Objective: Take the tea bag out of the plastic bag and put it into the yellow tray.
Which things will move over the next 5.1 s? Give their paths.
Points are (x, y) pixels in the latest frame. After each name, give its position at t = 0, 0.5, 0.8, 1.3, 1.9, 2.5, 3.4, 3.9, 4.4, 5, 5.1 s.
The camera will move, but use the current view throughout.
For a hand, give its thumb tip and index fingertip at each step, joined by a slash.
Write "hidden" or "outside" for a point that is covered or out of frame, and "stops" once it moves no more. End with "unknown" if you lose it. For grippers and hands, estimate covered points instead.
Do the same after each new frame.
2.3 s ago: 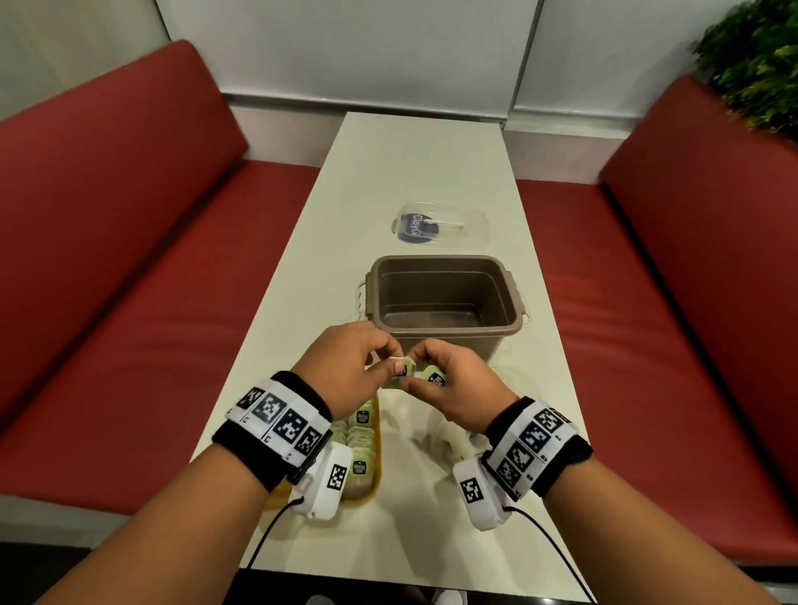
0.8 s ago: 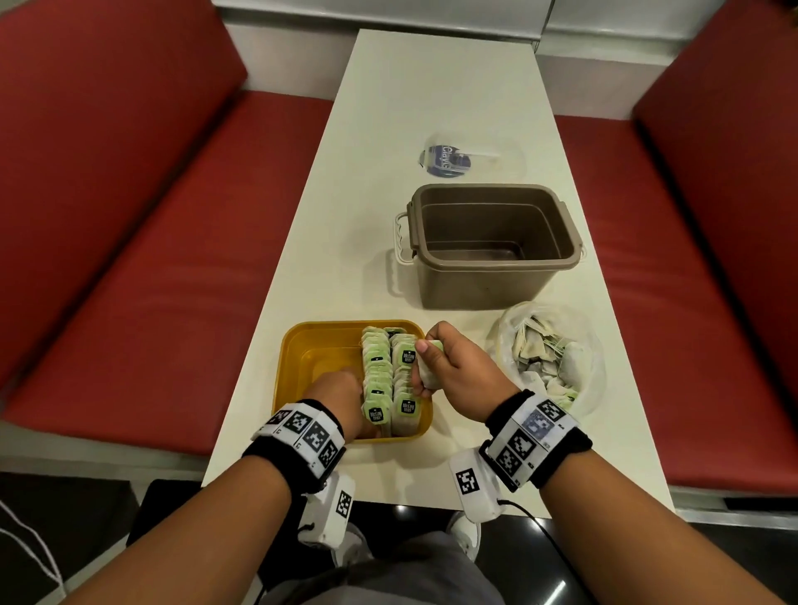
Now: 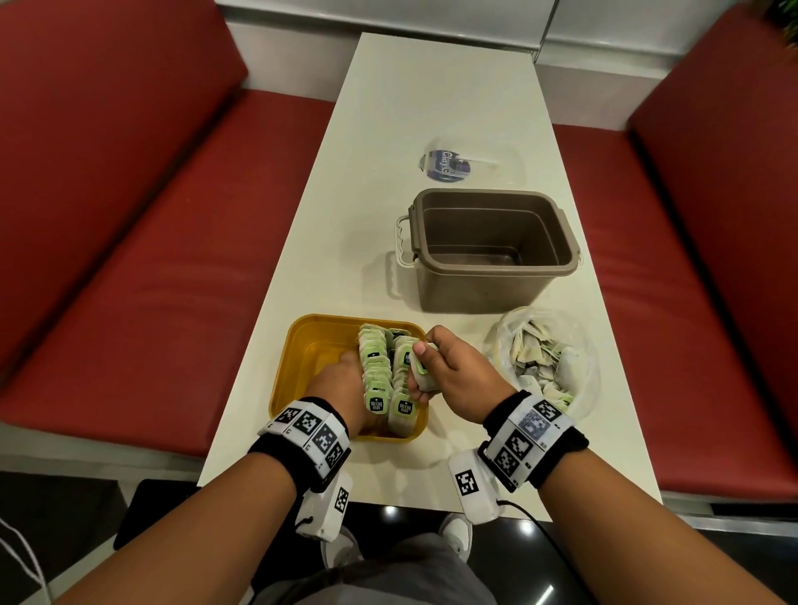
clear plastic bag of tea bags: (544, 362) (544, 362) (544, 362) (544, 362) (544, 362) (544, 362) (544, 362) (591, 360) (583, 366) (592, 369) (597, 373)
green-tagged tea bag: (421, 365) (400, 346) (398, 349) (368, 412) stops
left hand: (387, 408)/(359, 365) (396, 347)/(395, 345) (392, 345)/(391, 342) (362, 416)/(351, 407) (377, 423)/(363, 380) (378, 355)/(381, 346) (459, 322)/(462, 308) (523, 364)/(534, 307) (510, 370)/(514, 326) (568, 377)/(541, 335) (579, 348)/(567, 331)
right hand: (416, 342)/(424, 358) (391, 351)/(397, 357) (391, 368)/(398, 371) (380, 406)/(384, 384) (404, 402)/(410, 392) (424, 371)/(428, 355) (517, 326)/(508, 313) (592, 371)/(569, 329) (594, 363)/(573, 327) (584, 414)/(580, 325) (584, 411)/(580, 324)

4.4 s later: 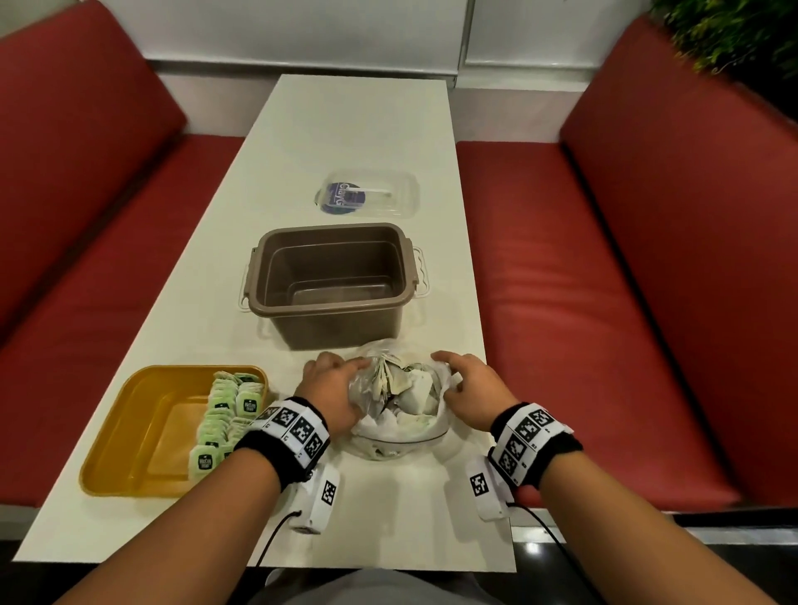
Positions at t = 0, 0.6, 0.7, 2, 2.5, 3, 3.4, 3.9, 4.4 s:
clear plastic bag of tea bags: (399, 402) (410, 404) (414, 408) (393, 402) stops
green-tagged tea bag: hidden hidden hidden (459, 383) (432, 368) (344, 367) (275, 373) (269, 395) (264, 414)
green-tagged tea bag: hidden hidden hidden hidden (398, 368) (307, 379) (256, 377) (234, 462) (234, 462)
left hand: (360, 406)/(370, 359) (407, 411)/(386, 368) (418, 380)/(409, 362) (425, 394)/(421, 402) (403, 377)/(393, 368) (309, 359)/(313, 360) (242, 371)/(243, 367) (218, 459)/(222, 450) (230, 461)/(217, 434)
right hand: (448, 391)/(431, 355) (428, 448)/(436, 353) (428, 444)/(435, 352) (466, 397)/(447, 373) (408, 366)/(411, 374) (309, 373)/(314, 361) (245, 374)/(256, 377) (248, 428)/(256, 390) (260, 423)/(264, 396)

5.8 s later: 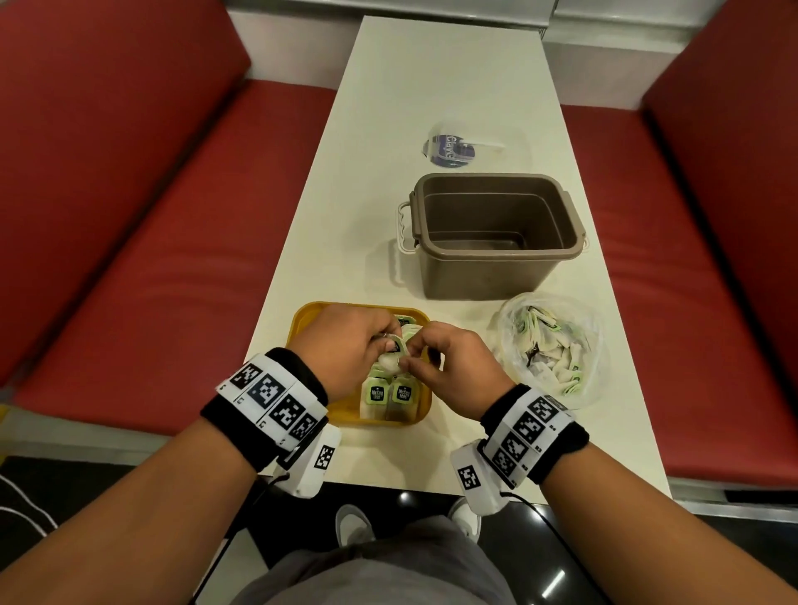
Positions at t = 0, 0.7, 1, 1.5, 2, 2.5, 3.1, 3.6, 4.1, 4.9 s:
green-tagged tea bag: (393, 354) (373, 395) stops
green-tagged tea bag: hidden hidden hidden hidden hidden (623, 334) (640, 334) (584, 321) (502, 299) (417, 294)
green-tagged tea bag: hidden hidden hidden hidden hidden hidden hidden (569, 320) (475, 299) (356, 309)
left hand: (393, 338)/(399, 339) (375, 418)/(360, 367) (381, 417)/(363, 362) (537, 347)/(536, 341) (570, 369)/(563, 370) (600, 343)/(585, 351) (581, 352)/(579, 349) (569, 318)/(567, 304) (467, 291)/(470, 287) (345, 297)/(350, 299)
right hand: (403, 361)/(410, 359) (429, 365)/(427, 325) (430, 363)/(432, 323) (566, 347)/(564, 330) (593, 382)/(584, 352) (618, 342)/(627, 346) (627, 339)/(652, 343) (555, 323)/(563, 330) (471, 299)/(477, 303) (413, 296)/(419, 289)

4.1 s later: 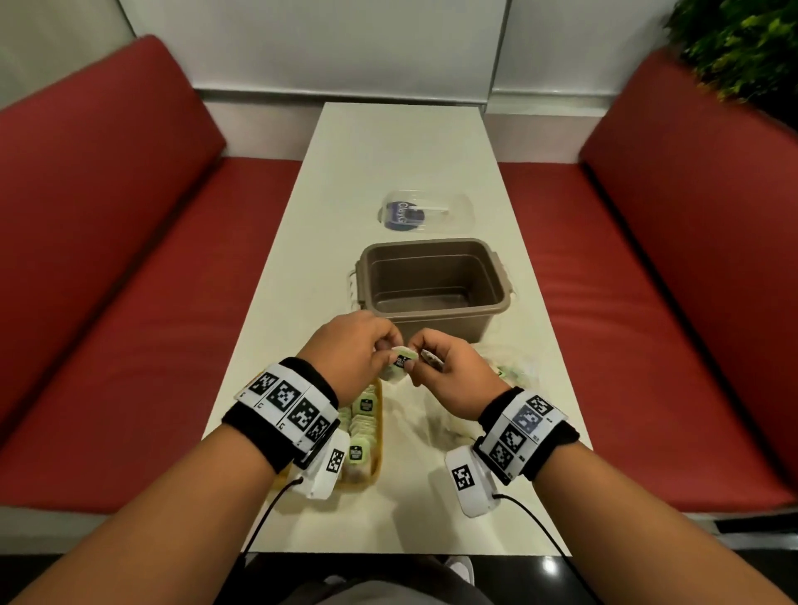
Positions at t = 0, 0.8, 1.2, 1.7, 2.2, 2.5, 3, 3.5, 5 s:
clear plastic bag of tea bags: (480, 397) (480, 397) (480, 397) (480, 397) (480, 397) (480, 397) (480, 397) (480, 397) (507, 412)
green-tagged tea bag: (431, 358) (360, 357) (347, 361) (339, 368) (333, 365) (299, 384) (310, 392) (313, 391) (323, 389)
green-tagged tea bag: (401, 362) (301, 377) (315, 384) (306, 392) (306, 392) hidden hidden hidden hidden
left hand: (398, 354)/(400, 350) (294, 364)/(299, 367) (302, 370)/(305, 373) (322, 350)/(319, 354) (325, 353)/(326, 352) (286, 368)/(289, 372) (299, 399)/(283, 393) (301, 404)/(286, 403) (470, 380)/(491, 369)
right hand: (403, 360)/(409, 363) (357, 359)/(362, 352) (342, 359)/(347, 363) (344, 360)/(342, 363) (331, 373)/(333, 372) (354, 378)/(358, 359) (374, 399)/(375, 380) (371, 398)/(373, 370) (531, 382)/(517, 362)

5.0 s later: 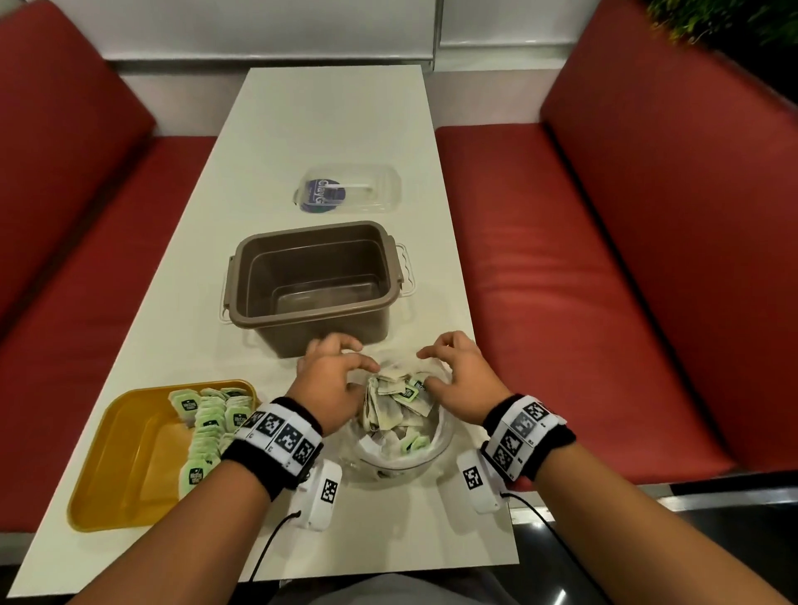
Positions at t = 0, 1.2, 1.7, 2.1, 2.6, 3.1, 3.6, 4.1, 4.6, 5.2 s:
clear plastic bag of tea bags: (399, 415) (382, 418) stops
green-tagged tea bag: hidden (419, 390) (451, 389) (433, 390) (373, 371) (265, 371) (216, 382) (209, 393) (201, 396) (174, 400)
green-tagged tea bag: hidden hidden (407, 398) (408, 396) (343, 370) (219, 373) (176, 408) (179, 411) (173, 410) hidden
left hand: (356, 383)/(380, 370) (408, 386)/(409, 373) (404, 403)/(415, 390) (402, 394)/(416, 377) (335, 364)/(340, 360) (211, 365)/(222, 358) (152, 413)/(153, 410) (184, 423)/(152, 423) (170, 402)/(169, 392) (181, 404)/(177, 398)
right hand: (426, 380)/(416, 357) (413, 396)/(420, 394) (444, 396)/(454, 389) (421, 402)/(409, 387) (347, 381)/(352, 379) (241, 383)/(240, 375) (209, 384)/(213, 384) (216, 386)/(218, 384) (211, 383)/(208, 386) (178, 385)/(177, 387)

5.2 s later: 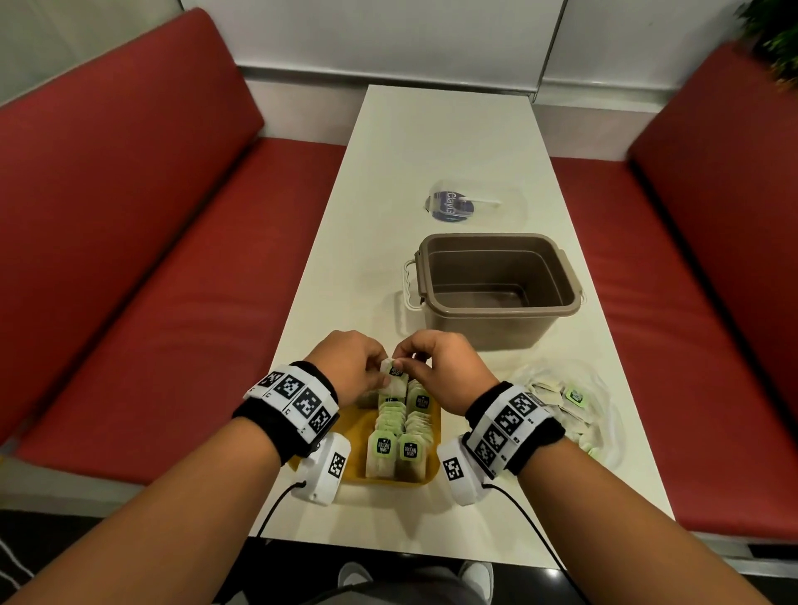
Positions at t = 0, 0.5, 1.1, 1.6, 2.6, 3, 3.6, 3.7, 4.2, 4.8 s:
clear plastic bag of tea bags: (571, 409) (571, 409) (571, 409) (571, 409) (533, 412) (524, 417) (509, 416) (511, 414) (500, 421) (500, 421)
green-tagged tea bag: (393, 373) (368, 389) (367, 392) (370, 391) (377, 389) stops
green-tagged tea bag: hidden hidden hidden hidden hidden hidden hidden (589, 380) (608, 375) (606, 364)
green-tagged tea bag: hidden hidden hidden hidden hidden hidden hidden hidden (580, 401) (573, 363)
left hand: (389, 378)/(383, 373) (356, 397)/(345, 397) (370, 419)/(346, 410) (400, 363)/(387, 344) (535, 396)/(548, 364) (554, 373)/(547, 360) (542, 369)/(542, 354) (553, 366)/(554, 354) (579, 410)/(567, 395) (561, 364)/(556, 363)
right hand: (396, 360)/(394, 362) (424, 382)/(425, 368) (427, 381)/(422, 367) (499, 370)/(493, 364) (604, 389)/(569, 363) (584, 437)/(577, 361) (584, 406)/(575, 359) (583, 398)/(573, 354) (604, 380)/(616, 381) (578, 366)/(581, 366)

